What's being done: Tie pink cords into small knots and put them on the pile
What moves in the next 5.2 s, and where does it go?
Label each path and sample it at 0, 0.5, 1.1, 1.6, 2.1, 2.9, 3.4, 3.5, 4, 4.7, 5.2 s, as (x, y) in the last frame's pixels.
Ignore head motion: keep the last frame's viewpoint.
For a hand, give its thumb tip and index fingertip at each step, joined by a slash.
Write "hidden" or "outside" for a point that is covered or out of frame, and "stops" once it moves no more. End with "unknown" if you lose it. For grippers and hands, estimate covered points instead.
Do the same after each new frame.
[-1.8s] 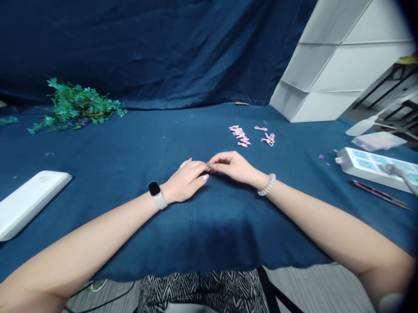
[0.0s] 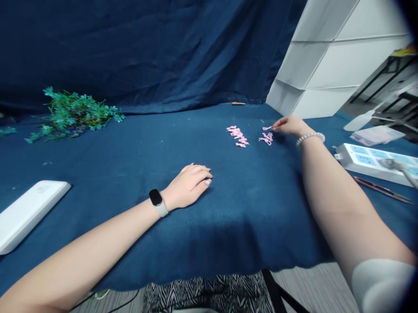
pink cord: (268, 136) (272, 128) (273, 113) (201, 144) (201, 157) (197, 159) (199, 157) (199, 157) (201, 157) (192, 157) (188, 163)
left hand: (209, 181)/(213, 179) (209, 181)/(213, 179) (209, 181)/(213, 180) (204, 163)/(191, 141) (192, 170)/(194, 173) (172, 169)/(175, 170) (169, 166)/(170, 168) (169, 166)/(170, 169) (171, 165)/(172, 171) (156, 154)/(158, 160) (155, 160)/(157, 165)
right hand: (271, 127)/(272, 128) (275, 121)/(276, 121) (280, 92)/(281, 86) (205, 120)/(207, 111) (218, 132)/(217, 129) (225, 144)/(228, 145) (232, 139)/(233, 146) (232, 139)/(234, 146) (234, 137)/(236, 146) (223, 147)/(226, 156) (218, 155)/(223, 163)

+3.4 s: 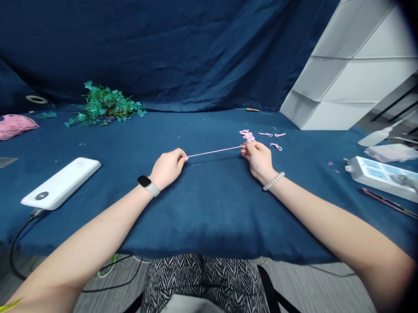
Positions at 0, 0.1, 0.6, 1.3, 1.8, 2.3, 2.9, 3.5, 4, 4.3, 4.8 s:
pink cord: (215, 151) (215, 151) (217, 151) (210, 150) (207, 153) (215, 172) (216, 183) (213, 185) (215, 184) (216, 183) (211, 172)
left hand: (186, 158)/(186, 160) (186, 158)/(186, 160) (189, 156)/(188, 162) (178, 145)/(179, 151) (182, 147)/(182, 152) (202, 157)/(197, 163) (209, 166)/(206, 171) (209, 170)/(206, 171) (210, 174)/(207, 167) (210, 173)/(207, 165) (208, 167)/(210, 166)
right hand: (246, 140)/(246, 146) (246, 140)/(246, 147) (247, 138)/(248, 147) (236, 147)/(238, 155) (230, 153)/(234, 161) (227, 149)/(228, 158) (221, 158)/(221, 160) (215, 173)/(212, 160) (214, 171)/(215, 163) (214, 174)/(216, 173) (209, 181)/(211, 181)

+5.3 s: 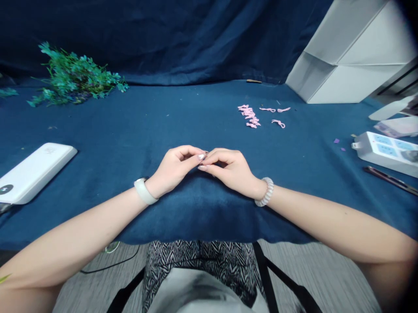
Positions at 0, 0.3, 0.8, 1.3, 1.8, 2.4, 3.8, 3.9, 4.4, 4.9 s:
pink cord: (205, 156) (205, 166) (204, 170) (204, 169) (205, 169) (206, 170) (204, 172) (204, 171) (212, 149) (209, 148)
left hand: (205, 156)/(206, 157) (200, 150)/(200, 152) (204, 155)/(203, 152) (205, 154)/(206, 155) (206, 150)/(204, 158) (208, 156)/(209, 160) (205, 153)/(209, 158) (203, 151)/(209, 158) (206, 158)/(209, 164) (197, 156)/(200, 161)
right hand: (200, 168)/(202, 170) (205, 160)/(204, 161) (204, 162)/(210, 142) (202, 162)/(209, 147) (199, 161)/(207, 149) (199, 163)/(208, 149) (205, 155)/(202, 158) (208, 152)/(206, 156) (221, 135)/(219, 142) (218, 136)/(219, 146)

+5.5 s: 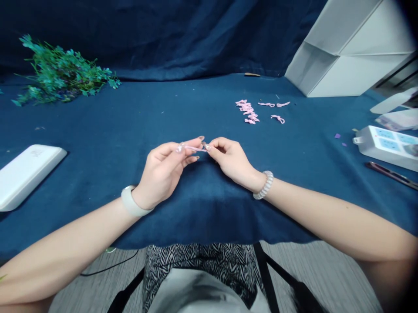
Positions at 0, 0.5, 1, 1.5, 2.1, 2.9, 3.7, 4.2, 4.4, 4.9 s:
pink cord: (196, 149) (192, 144) (191, 151) (198, 157) (202, 159) stops
left hand: (187, 148)/(193, 155) (169, 131)/(180, 145) (171, 131)/(178, 145) (186, 140)/(188, 151) (196, 146)/(198, 159) (205, 162)/(203, 162) (204, 163)/(200, 165) (205, 161)/(197, 162) stops
right hand: (205, 146)/(208, 153) (206, 146)/(209, 153) (203, 152)/(207, 159) (207, 146)/(209, 152) (205, 149)/(208, 156) (204, 154)/(204, 159) (205, 147)/(205, 153) (200, 155)/(207, 166) (200, 156)/(206, 166) (202, 154)/(208, 164)

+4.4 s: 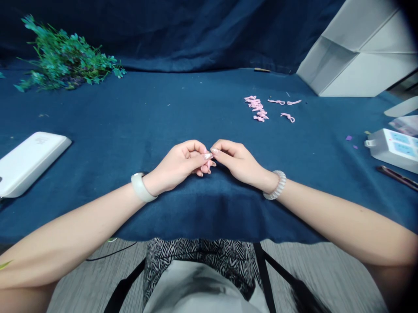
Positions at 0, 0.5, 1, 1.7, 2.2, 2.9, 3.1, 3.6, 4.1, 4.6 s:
pink cord: (210, 156) (210, 156) (211, 157) (209, 157) (207, 155) (204, 154) (203, 155) (209, 161) (210, 167) (211, 166)
left hand: (214, 156)/(205, 158) (212, 157)/(205, 159) (215, 156)/(207, 160) (212, 152)/(204, 155) (207, 150)/(201, 152) (207, 149)/(198, 152) (207, 149)/(197, 151) (210, 157)/(203, 158) (214, 163)/(207, 163) (216, 164)/(209, 164)
right hand: (209, 151)/(215, 162) (211, 150)/(217, 159) (212, 149)/(217, 158) (213, 147)/(219, 157) (212, 152)/(214, 160) (209, 157)/(211, 161) (206, 160)/(214, 156) (210, 160)/(210, 161) (209, 171)/(209, 169) (206, 173)/(210, 169)

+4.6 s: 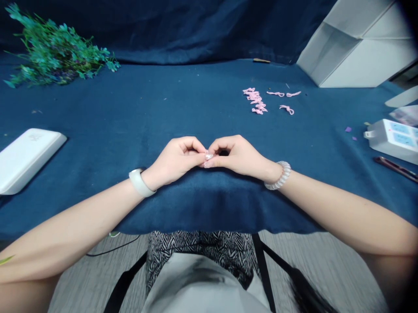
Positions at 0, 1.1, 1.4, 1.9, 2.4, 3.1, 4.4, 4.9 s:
pink cord: (208, 160) (207, 167) (208, 164) (209, 160) (211, 165) (212, 172) (213, 173) (213, 169)
left hand: (213, 157)/(206, 158) (196, 139)/(195, 128) (191, 123)/(194, 126) (197, 135)/(195, 133) (210, 155)/(207, 160) (209, 168)/(206, 168) (207, 170)/(209, 175) (207, 166)/(207, 168)
right hand: (203, 167)/(207, 163) (205, 167)/(207, 171) (209, 162)/(209, 167) (210, 158)/(214, 163) (213, 163)/(218, 165) (218, 169)/(219, 172) (215, 167)/(216, 168) (213, 166)/(216, 164)

